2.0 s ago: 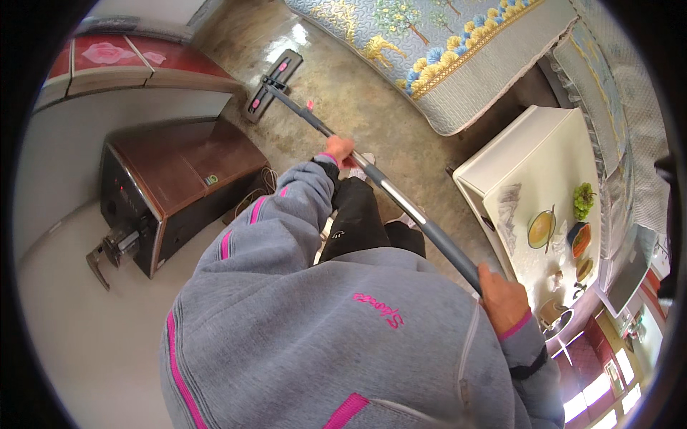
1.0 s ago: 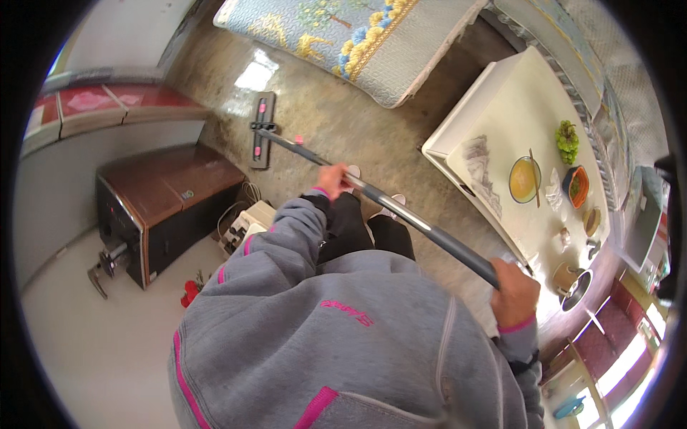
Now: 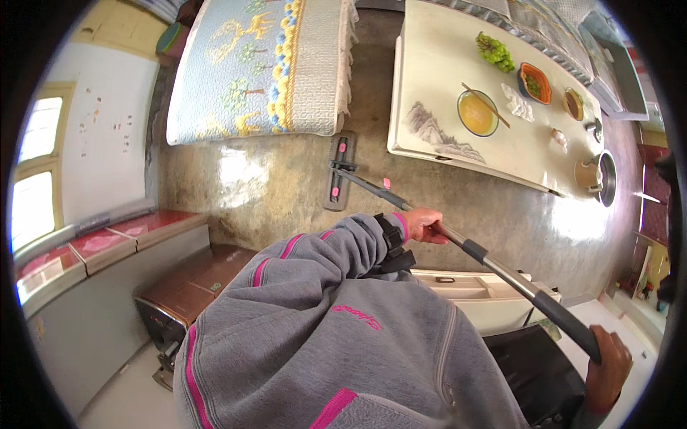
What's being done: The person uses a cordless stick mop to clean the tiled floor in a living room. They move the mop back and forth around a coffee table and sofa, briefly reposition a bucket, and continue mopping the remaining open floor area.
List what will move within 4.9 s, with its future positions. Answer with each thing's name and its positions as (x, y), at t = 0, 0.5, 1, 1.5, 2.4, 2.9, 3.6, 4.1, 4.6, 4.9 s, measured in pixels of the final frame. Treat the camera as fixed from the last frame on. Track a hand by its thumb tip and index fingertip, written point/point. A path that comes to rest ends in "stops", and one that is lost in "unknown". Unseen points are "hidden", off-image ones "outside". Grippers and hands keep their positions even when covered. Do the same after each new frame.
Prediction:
gray flat mop with pink accents: (453, 236) (414, 197) (368, 53) (372, 192) (379, 125) (366, 103) (390, 247) (468, 226) (519, 225) (534, 243)
left hand: (442, 222)/(443, 228) (415, 179)/(415, 183) (387, 74)/(386, 86) (386, 174)/(372, 184) (385, 122)/(384, 125) (371, 102)/(364, 108) (382, 193)/(372, 196) (414, 179)/(409, 184) (449, 204)/(447, 209) (463, 217)/(464, 222)
right hand: (599, 353)/(599, 331) (476, 376)/(490, 346) (381, 150)/(399, 135) (348, 327)/(377, 301) (374, 234)/(402, 212) (344, 214)/(368, 174) (411, 417)/(426, 417) (569, 342)/(559, 351) (629, 285)/(626, 296) (625, 286)/(625, 289)

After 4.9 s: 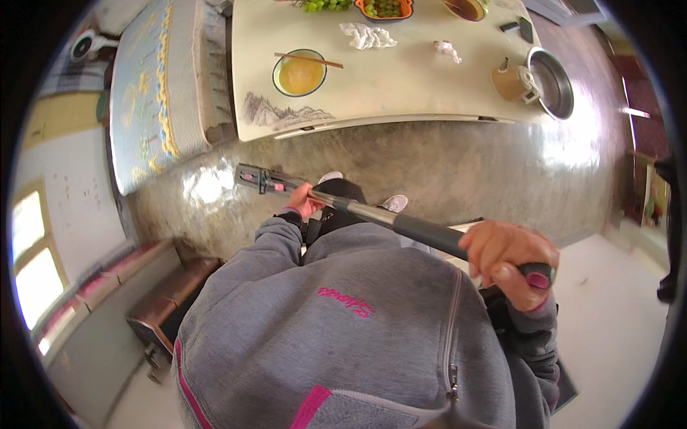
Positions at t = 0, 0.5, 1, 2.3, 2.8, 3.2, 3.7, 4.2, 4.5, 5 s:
gray flat mop with pink accents: (337, 202) (389, 168) (494, 151) (328, 188) (352, 220) (484, 201) (567, 172) (492, 162) (514, 154) (597, 165)
left hand: (313, 185)/(315, 190) (341, 163)/(341, 166) (439, 135)/(441, 139) (311, 176)/(312, 177) (321, 209)/(323, 210) (426, 194)/(429, 195) (522, 158)/(522, 162) (428, 157)/(430, 161) (450, 145)/(454, 150) (563, 150)/(562, 160)
right hand: (493, 266)/(504, 273) (549, 185)/(558, 189) (635, 199)/(633, 200) (423, 150)/(425, 160) (447, 203)/(449, 213) (603, 176)/(601, 184) unknown

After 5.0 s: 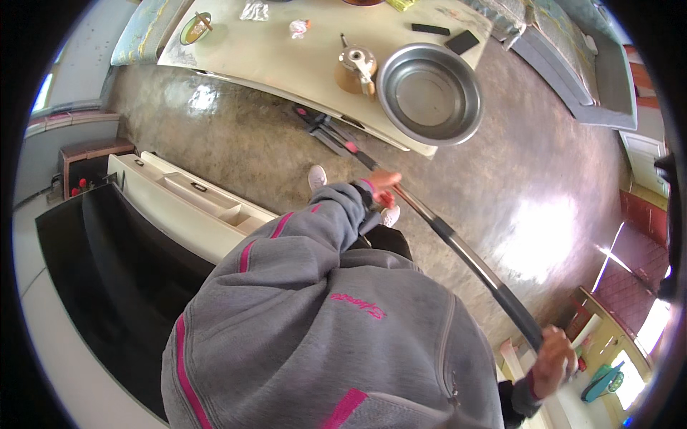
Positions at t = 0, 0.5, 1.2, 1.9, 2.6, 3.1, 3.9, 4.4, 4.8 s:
gray flat mop with pink accents: (414, 204) (467, 243) (207, 157) (417, 237) (432, 254) (412, 224) (559, 305) (531, 287) (469, 273)
left hand: (400, 178)/(395, 193) (454, 221)/(452, 222) (216, 146)/(215, 149) (373, 209)/(377, 210) (390, 218)/(389, 218) (371, 189)/(373, 191) (546, 287)/(546, 289) (513, 263)/(511, 264) (424, 236)/(421, 236)
right hand: (557, 360)/(551, 356) (599, 366)/(599, 365) (207, 146)/(211, 158) (596, 301)/(598, 311) (588, 327)/(586, 329) (537, 277)/(530, 283) (617, 355)/(610, 365) (607, 325)/(603, 330) (554, 312)/(548, 314)

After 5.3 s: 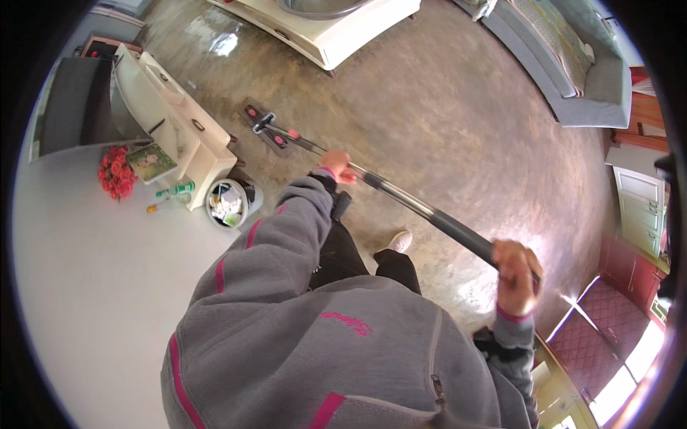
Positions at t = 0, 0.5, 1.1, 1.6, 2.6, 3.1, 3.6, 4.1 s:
gray flat mop with pink accents: (370, 179) (496, 285) (326, 213) (285, 214) (517, 299) (439, 273) (402, 257) (524, 314)
left hand: (347, 158)/(349, 161) (480, 260)/(477, 260) (320, 181)/(317, 184) (295, 171)/(296, 173) (507, 270)/(505, 275) (407, 232)/(402, 234) (355, 207)/(353, 209) (509, 285)/(504, 290)
right hand: (521, 258)/(511, 270) (610, 387)/(609, 387) (518, 332)/(508, 335) (440, 416)/(464, 394) (614, 402)/(604, 412) (573, 373)/(568, 374) (520, 334)/(509, 346) (547, 412)/(536, 419)

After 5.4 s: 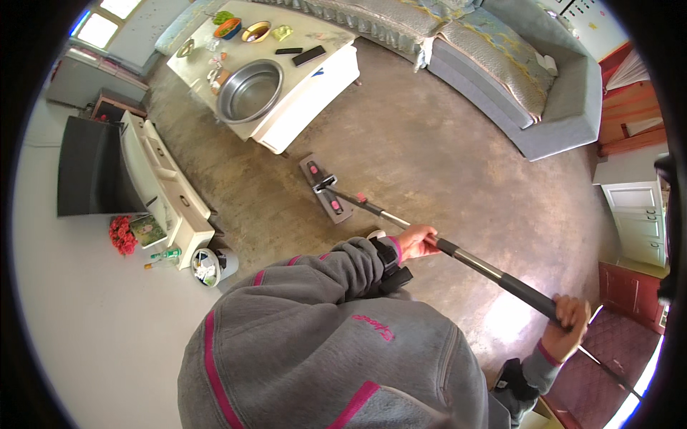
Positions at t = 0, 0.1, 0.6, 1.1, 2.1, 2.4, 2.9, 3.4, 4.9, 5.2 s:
gray flat mop with pink accents: (447, 247) (468, 231) (456, 150) (544, 145) (437, 30) (414, 5) outside outside (367, 11) outside
left hand: (435, 232)/(433, 235) (455, 219)/(453, 222) (421, 142)/(420, 143) (524, 148)/(524, 152) (473, 52)/(473, 53) (442, 21)/(441, 22) outside (330, 7)/(335, 9) (326, 31)/(330, 32) (315, 38)/(319, 39)
right hand: (585, 307)/(574, 325) (606, 301)/(593, 318) (544, 171)/(537, 176) (634, 191)/(630, 204) (534, 48)/(527, 49) (491, 13)/(483, 16) outside outside (440, 15)/(441, 18) outside

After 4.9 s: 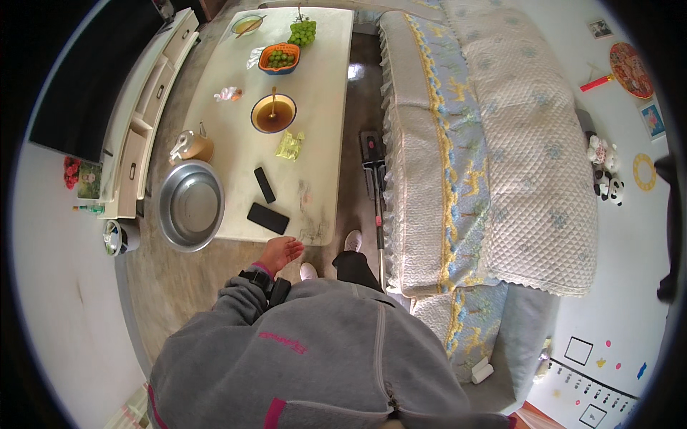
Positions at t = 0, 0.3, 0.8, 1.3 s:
gray flat mop with pink accents: (380, 231) (396, 188) (392, 67) (385, 161)
left hand: (290, 238)/(294, 240) (275, 231)/(279, 233) (279, 253)/(282, 250) (273, 234)/(275, 231)
right hand: (403, 337)/(407, 329) (418, 292)/(417, 286) (394, 88)/(395, 87) (425, 258)/(430, 242)

